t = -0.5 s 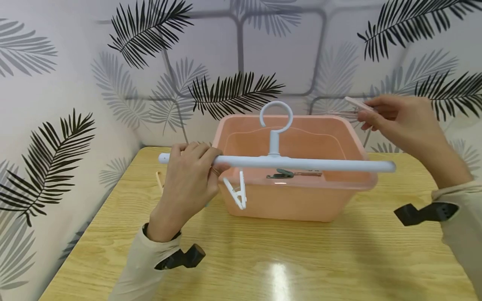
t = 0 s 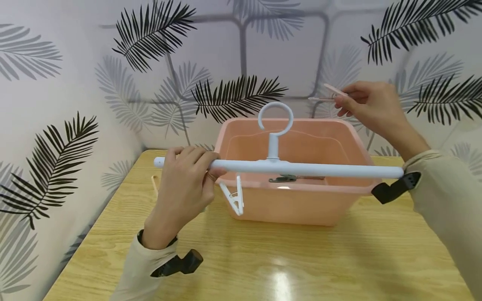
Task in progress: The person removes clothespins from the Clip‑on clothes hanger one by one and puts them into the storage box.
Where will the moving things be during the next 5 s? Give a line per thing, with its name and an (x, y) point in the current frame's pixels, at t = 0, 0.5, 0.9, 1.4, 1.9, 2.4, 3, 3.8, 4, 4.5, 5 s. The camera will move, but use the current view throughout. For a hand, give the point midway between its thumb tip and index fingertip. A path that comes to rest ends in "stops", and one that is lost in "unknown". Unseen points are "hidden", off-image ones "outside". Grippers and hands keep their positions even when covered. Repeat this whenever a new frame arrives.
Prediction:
light blue clothes hanger: (273, 166) (275, 174) (276, 175) (278, 178) (276, 172) (277, 166) (277, 160) (278, 153) (277, 154) (278, 156) (282, 155)
pale pink clothespin: (331, 95) (329, 91) (310, 109) hidden hidden hidden hidden hidden hidden hidden hidden
white clothespin: (235, 198) (235, 206) (234, 208) (237, 208) (235, 203) (237, 197) (237, 191) (239, 187) (239, 186) (240, 187) (245, 187)
pale yellow clothespin: (155, 186) (153, 189) (152, 191) (157, 189) (155, 183) (157, 179) (157, 173) (158, 173) (158, 173) (160, 174) (166, 171)
left hand: (224, 161) (222, 165) (224, 167) (227, 168) (226, 164) (227, 158) (227, 154) (228, 151) (228, 151) (230, 152) (235, 155)
right hand: (329, 104) (324, 98) (305, 117) (300, 137) (314, 107) (341, 101) (343, 134) (329, 163) (329, 163) (331, 165) (341, 160)

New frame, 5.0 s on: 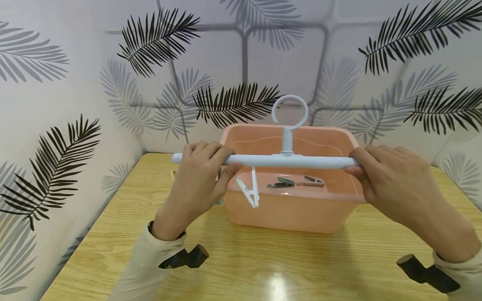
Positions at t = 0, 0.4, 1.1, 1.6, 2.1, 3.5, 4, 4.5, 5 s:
light blue clothes hanger: (287, 160) (288, 158) (289, 156) (288, 162) (287, 165) (298, 160) (298, 165) (302, 167) (305, 170)
white clothespin: (251, 191) (252, 189) (253, 186) (253, 191) (247, 189) (243, 180) (234, 169) (220, 140) (209, 127)
teal clothespin: hidden (217, 183) (219, 184) (216, 189) (207, 190) (217, 175) (219, 182) (221, 189) (222, 196)
pale yellow clothespin: (173, 176) (179, 178) (187, 181) (187, 187) (182, 190) (194, 174) (199, 194) (199, 191) (198, 196)
left hand: (240, 160) (240, 163) (261, 208) (262, 184) (257, 189) (242, 185) (232, 175) (215, 146) (207, 135)
right hand: (344, 164) (346, 162) (346, 163) (344, 165) (342, 166) (352, 163) (352, 165) (356, 167) (360, 169)

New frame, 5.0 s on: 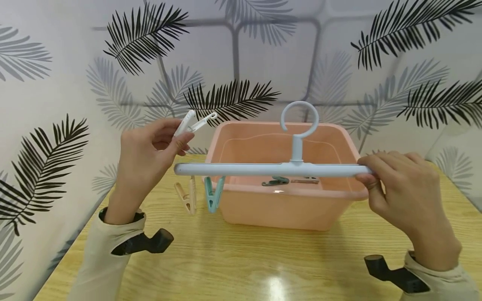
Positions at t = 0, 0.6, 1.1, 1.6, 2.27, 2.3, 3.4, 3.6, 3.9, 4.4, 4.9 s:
white clothespin: (191, 125) (200, 122) (214, 130) (226, 138) (253, 180) stops
left hand: (196, 134) (200, 129) (213, 131) (227, 138) (222, 138) (222, 138) (187, 168) (204, 187) (220, 201) (220, 196) (219, 193)

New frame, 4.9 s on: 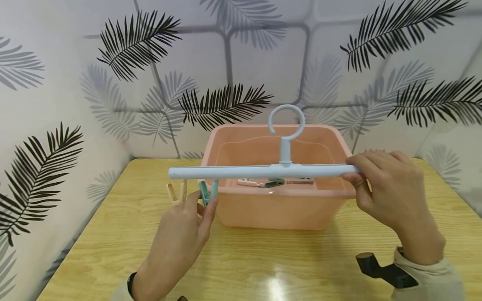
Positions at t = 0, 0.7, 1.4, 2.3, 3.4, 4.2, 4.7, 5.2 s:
light blue clothes hanger: (285, 170) (290, 164) (283, 167) (290, 171) (299, 169) (298, 172) (294, 174) (294, 175)
teal clothespin: (209, 194) (203, 186) (198, 188) (198, 197) (195, 201) (191, 212) (180, 186) (180, 170)
pale yellow clothespin: (178, 196) (174, 182) (174, 188) (180, 191) (185, 190) (190, 193) (192, 203) (191, 204)
left hand: (215, 197) (213, 185) (207, 190) (205, 199) (201, 204) (198, 214) (186, 191) (187, 177)
right hand: (339, 165) (344, 162) (337, 163) (345, 166) (352, 167) (349, 169) (344, 170) (344, 171)

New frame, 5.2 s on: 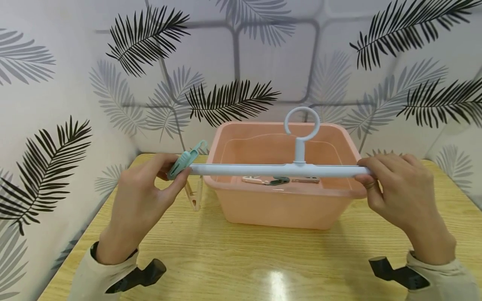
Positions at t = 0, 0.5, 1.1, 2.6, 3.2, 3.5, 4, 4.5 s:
light blue clothes hanger: (299, 170) (301, 170) (306, 169) stops
teal clothespin: (185, 161) (187, 147) (204, 136) (230, 127) (239, 132) (237, 181) stops
left hand: (192, 167) (193, 155) (208, 143) (233, 135) (241, 136) (237, 135) (221, 139) (211, 155)
right hand: (351, 166) (352, 167) (359, 166) (362, 168) stops

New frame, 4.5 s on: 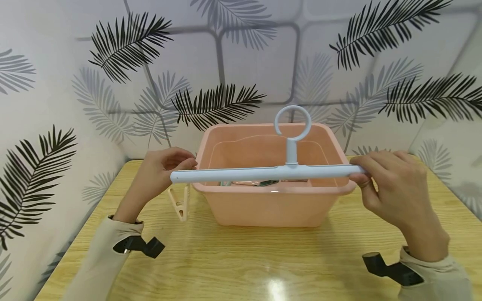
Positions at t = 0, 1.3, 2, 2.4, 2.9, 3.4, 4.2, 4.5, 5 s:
light blue clothes hanger: (291, 171) (290, 172) (291, 171) (290, 172) (278, 176) (281, 175) (286, 173) (285, 174) (288, 172)
pale yellow clothespin: (180, 206) (185, 206) (180, 204) (177, 201) (175, 205) (173, 207) (165, 203) (164, 203) (167, 206)
left hand: (199, 159) (199, 197) (197, 198) (194, 201) (188, 202) (188, 202) (178, 202) (176, 203) (179, 208)
right hand: (344, 166) (341, 166) (343, 165) (340, 166) (333, 170) (335, 169) (337, 168) stops

